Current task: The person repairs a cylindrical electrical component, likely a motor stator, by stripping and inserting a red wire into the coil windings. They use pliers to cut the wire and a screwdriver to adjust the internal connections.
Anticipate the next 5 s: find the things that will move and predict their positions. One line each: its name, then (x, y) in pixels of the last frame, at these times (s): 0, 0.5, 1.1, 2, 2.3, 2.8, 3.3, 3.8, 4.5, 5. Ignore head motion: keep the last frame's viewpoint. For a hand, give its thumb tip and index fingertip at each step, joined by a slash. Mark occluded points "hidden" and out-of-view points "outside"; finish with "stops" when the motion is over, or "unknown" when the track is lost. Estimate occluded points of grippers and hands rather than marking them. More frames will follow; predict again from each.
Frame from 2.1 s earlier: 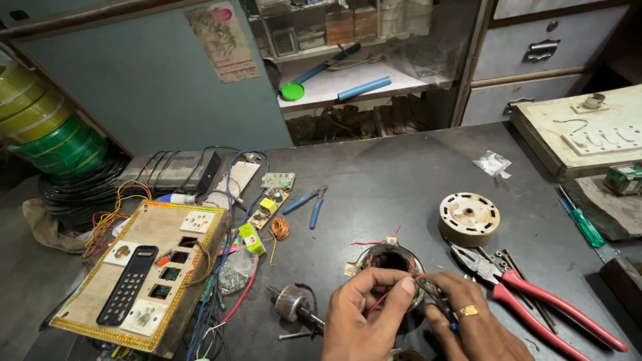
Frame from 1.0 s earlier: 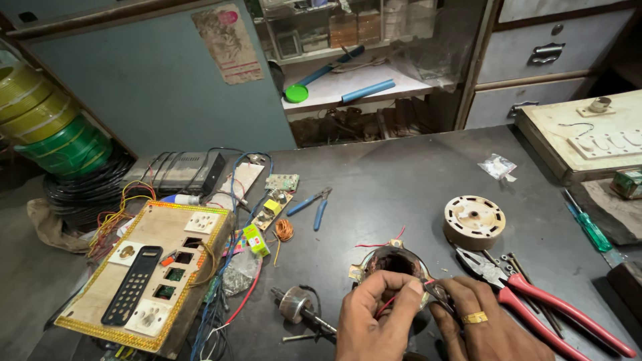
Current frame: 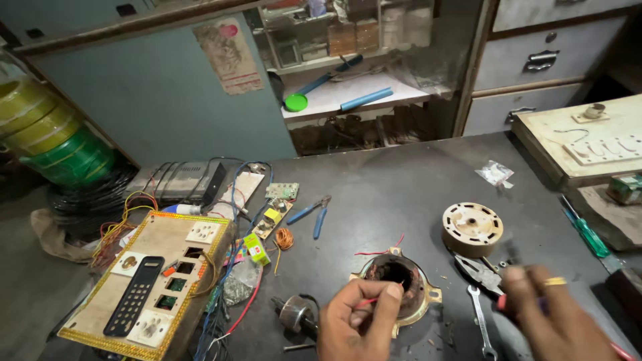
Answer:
red wire: (369, 301) (366, 303) (386, 320) (370, 303) (444, 329) (366, 332) (343, 314) (356, 309) (367, 305) (373, 305)
blue-handled wire stripper: (522, 301) (520, 317) (520, 309) stops
left hand: (394, 289)/(398, 294) (394, 294)/(398, 301) (424, 323)/(419, 329) (254, 298)/(241, 336) (227, 292)/(222, 324) (411, 333)/(409, 317) (373, 292)/(378, 291) (380, 281)/(384, 280) (387, 279)/(395, 275) (398, 279)/(402, 280)
right hand: (515, 293)/(522, 265) (488, 319)/(516, 297) (445, 331)/(441, 317) (500, 286)/(493, 283) (529, 288)/(523, 288) (432, 328)/(432, 322) (422, 306)/(419, 285) (411, 298)/(406, 281) (412, 292)/(412, 279) (413, 292)/(413, 277)

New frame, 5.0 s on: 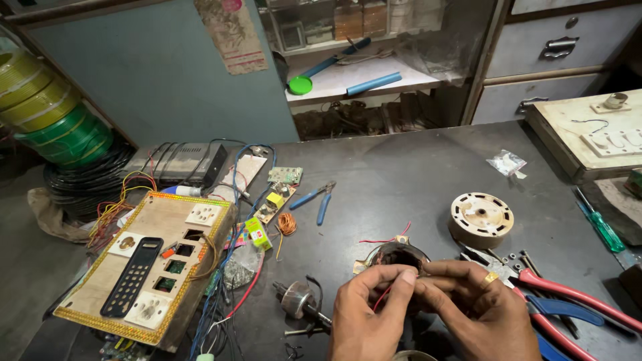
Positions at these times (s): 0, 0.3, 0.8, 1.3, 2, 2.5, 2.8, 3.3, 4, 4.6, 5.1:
left hand: (410, 272)/(414, 272) (414, 276)/(414, 278) (412, 275)/(414, 276) (416, 280)/(414, 279) (409, 276)/(404, 274) (410, 277)/(405, 272) (413, 276)/(407, 274) (415, 283)/(412, 273) (421, 289)/(423, 279) (413, 285)/(413, 273) (414, 286)/(412, 274)
right hand: (425, 285)/(424, 269) (425, 286)/(424, 271) (424, 288)/(425, 273) (425, 289)/(425, 271) (430, 288)/(421, 279) (430, 291)/(421, 284) (431, 286)/(422, 284) (437, 279)/(431, 293) (438, 272)/(429, 291) (446, 293)/(445, 268) (438, 302)/(423, 270)

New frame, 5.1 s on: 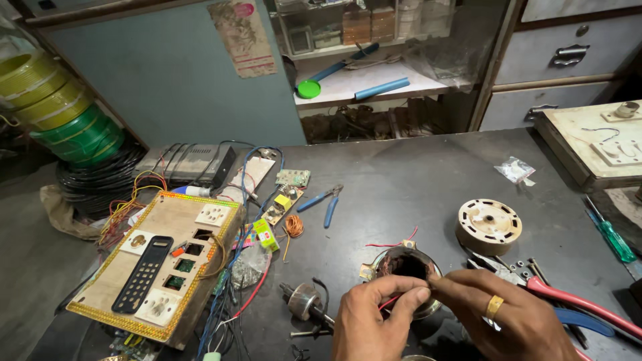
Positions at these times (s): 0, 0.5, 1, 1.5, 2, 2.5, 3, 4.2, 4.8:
right hand: (446, 307)/(432, 275) (447, 309)/(436, 285) (442, 313)/(435, 290) (450, 294)/(447, 312) (441, 318)/(434, 285) (456, 305)/(456, 284) (447, 317)/(446, 277) (447, 313)/(441, 292) (448, 316)/(448, 290)

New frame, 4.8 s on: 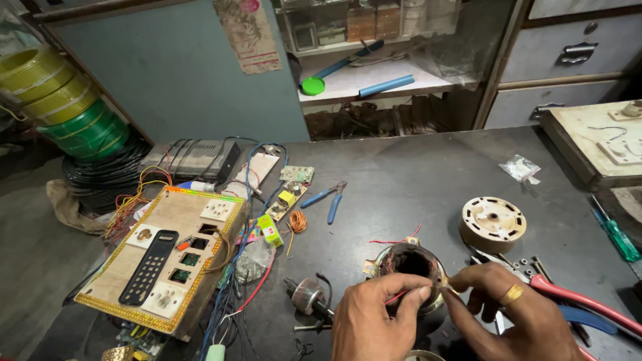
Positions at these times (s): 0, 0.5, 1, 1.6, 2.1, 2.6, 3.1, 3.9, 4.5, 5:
right hand: (451, 308)/(452, 282) (449, 297)/(449, 284) (447, 307)/(440, 278) (448, 293)/(449, 295) (451, 305)/(439, 280) (460, 288)/(454, 283) (453, 302)/(442, 283) (447, 300)/(447, 293) (447, 304)/(448, 277) (440, 297)/(441, 279)

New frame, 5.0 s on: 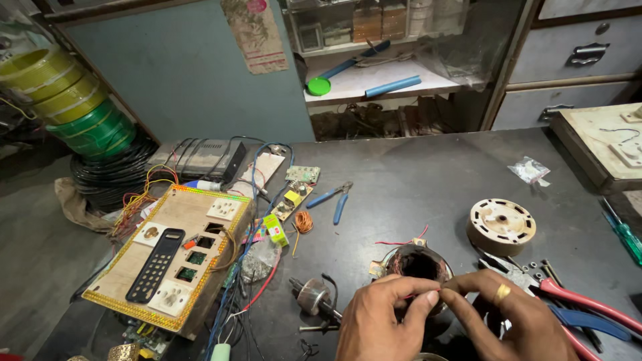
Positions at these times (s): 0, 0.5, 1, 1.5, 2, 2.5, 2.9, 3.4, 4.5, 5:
right hand: (446, 300)/(447, 283) (451, 299)/(447, 296) (447, 292)/(445, 296) (443, 302)/(445, 294) (449, 301)/(454, 298) (450, 288)/(455, 289) (473, 284)/(470, 266) (457, 294)/(454, 286) (458, 289)/(456, 284) (453, 298)/(445, 282)

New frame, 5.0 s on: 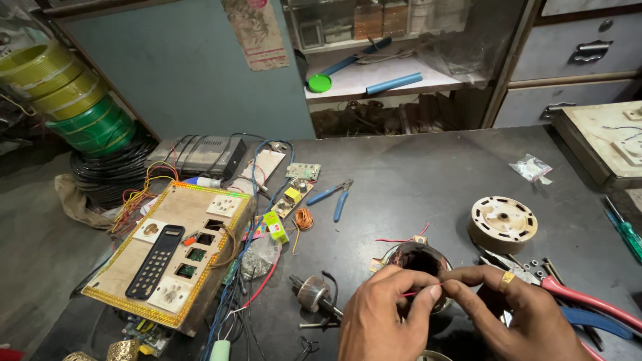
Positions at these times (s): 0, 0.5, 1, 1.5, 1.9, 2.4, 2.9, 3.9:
red wire: (409, 295) (406, 293) (410, 295) (404, 300) (352, 283) (331, 263) (306, 286) (323, 300)
left hand: (437, 288)/(434, 283) (430, 285)/(426, 281) (432, 292)/(429, 286) (393, 293)/(373, 309) (287, 283)/(306, 279) (232, 301)/(251, 273) (193, 286)/(199, 262) (224, 256)/(239, 240)
right hand: (455, 294)/(447, 279) (463, 283)/(453, 277) (451, 292)/(446, 285) (442, 300)/(439, 293) (445, 292)/(444, 288) (446, 297)/(446, 290) (449, 298)/(447, 292) (437, 307)/(440, 295)

